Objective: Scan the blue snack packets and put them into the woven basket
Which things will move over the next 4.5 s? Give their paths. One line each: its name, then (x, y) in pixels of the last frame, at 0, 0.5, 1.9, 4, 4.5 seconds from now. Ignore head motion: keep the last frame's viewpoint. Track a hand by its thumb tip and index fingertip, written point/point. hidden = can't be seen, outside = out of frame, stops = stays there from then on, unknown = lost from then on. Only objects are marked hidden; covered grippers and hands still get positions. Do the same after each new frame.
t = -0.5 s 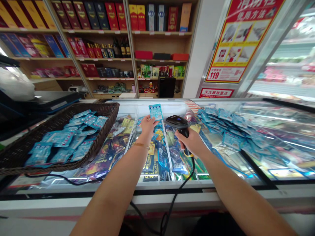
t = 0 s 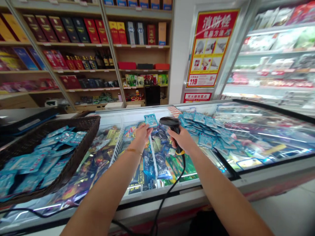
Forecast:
black handheld barcode scanner: (173, 126) (219, 121) (157, 133) (156, 134) (166, 124)
blue snack packet: (151, 120) (189, 118) hidden hidden hidden
blue snack packet: hidden hidden hidden (137, 125) (144, 123)
left hand: (150, 125)/(147, 124) (188, 115)/(186, 113) (84, 136)/(73, 135) (134, 126)/(131, 126) (142, 125)/(139, 125)
right hand: (166, 131)/(171, 132) (210, 122)/(213, 126) (150, 138)/(156, 137) (151, 141)/(155, 141) (160, 129)/(163, 130)

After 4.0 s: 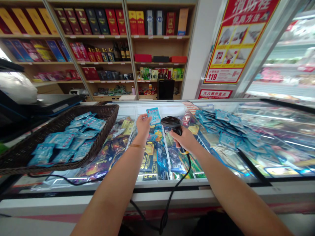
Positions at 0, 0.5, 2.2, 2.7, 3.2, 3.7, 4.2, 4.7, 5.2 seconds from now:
black handheld barcode scanner: (174, 126) (187, 116) (173, 122) (176, 124) (176, 124) (178, 122) (174, 125) (176, 124) (237, 119)
blue snack packet: (154, 116) (161, 114) hidden hidden hidden hidden hidden hidden hidden
blue snack packet: hidden hidden hidden hidden hidden (152, 114) (152, 113) (154, 115) (198, 105)
left hand: (151, 117)/(148, 116) (159, 117)/(155, 116) (103, 117)/(98, 115) (103, 127)/(91, 123) unknown
right hand: (169, 132)/(172, 133) (180, 120)/(183, 122) (166, 126)/(171, 126) (169, 129)/(173, 129) (170, 129)/(173, 129) (171, 128)/(175, 128) (169, 132)/(173, 132) (170, 128)/(175, 130) (227, 119)/(229, 123)

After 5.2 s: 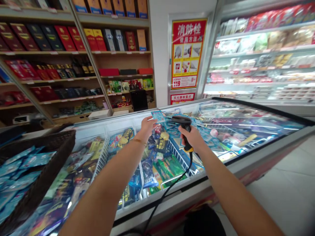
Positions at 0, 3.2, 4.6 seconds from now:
black handheld barcode scanner: (184, 125) (137, 141) (137, 141)
blue snack packet: hidden (104, 133) (116, 135)
left hand: (158, 120)/(153, 117) (104, 130)/(98, 129) (115, 138)/(114, 138)
right hand: (176, 127)/(181, 129) (130, 148)/(136, 146) (130, 146)/(137, 145)

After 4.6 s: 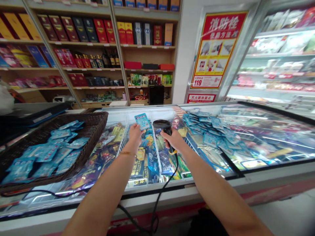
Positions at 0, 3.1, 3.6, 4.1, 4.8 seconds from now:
black handheld barcode scanner: (165, 128) (168, 130) (165, 131) (164, 132) (185, 123)
blue snack packet: hidden (142, 124) (146, 122) (144, 120) (156, 115)
left hand: (141, 124)/(140, 123) (143, 125)/(135, 120) (143, 125)/(140, 123) (142, 125)/(138, 124) (158, 119)/(153, 121)
right hand: (159, 132)/(164, 133) (162, 134)/(166, 134) (160, 137)/(164, 138) (160, 138)/(164, 139) (179, 128)/(183, 129)

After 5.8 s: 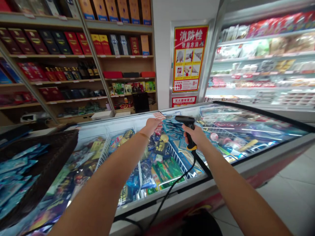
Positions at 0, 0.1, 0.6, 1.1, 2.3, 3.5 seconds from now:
black handheld barcode scanner: (188, 125) (175, 126) (141, 137) (141, 143) (140, 144) (140, 145)
blue snack packet: hidden hidden hidden hidden (42, 153) (47, 128)
left hand: (162, 121)/(161, 122) (148, 125)/(148, 124) (58, 145)/(52, 141) (33, 164)/outside (36, 152)/(34, 157) (37, 127)/(45, 135)
right hand: (180, 125)/(185, 128) (167, 128)/(172, 130) (133, 141)/(141, 141) (133, 148)/(141, 147) (134, 151)/(140, 149) (134, 151)/(141, 150)

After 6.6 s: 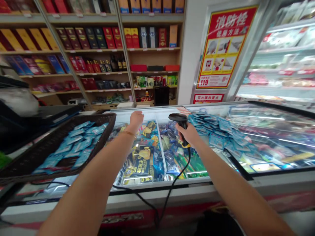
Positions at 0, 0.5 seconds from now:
black handheld barcode scanner: (181, 122) (173, 131)
right hand: (174, 125)/(178, 127) (166, 135)/(171, 135)

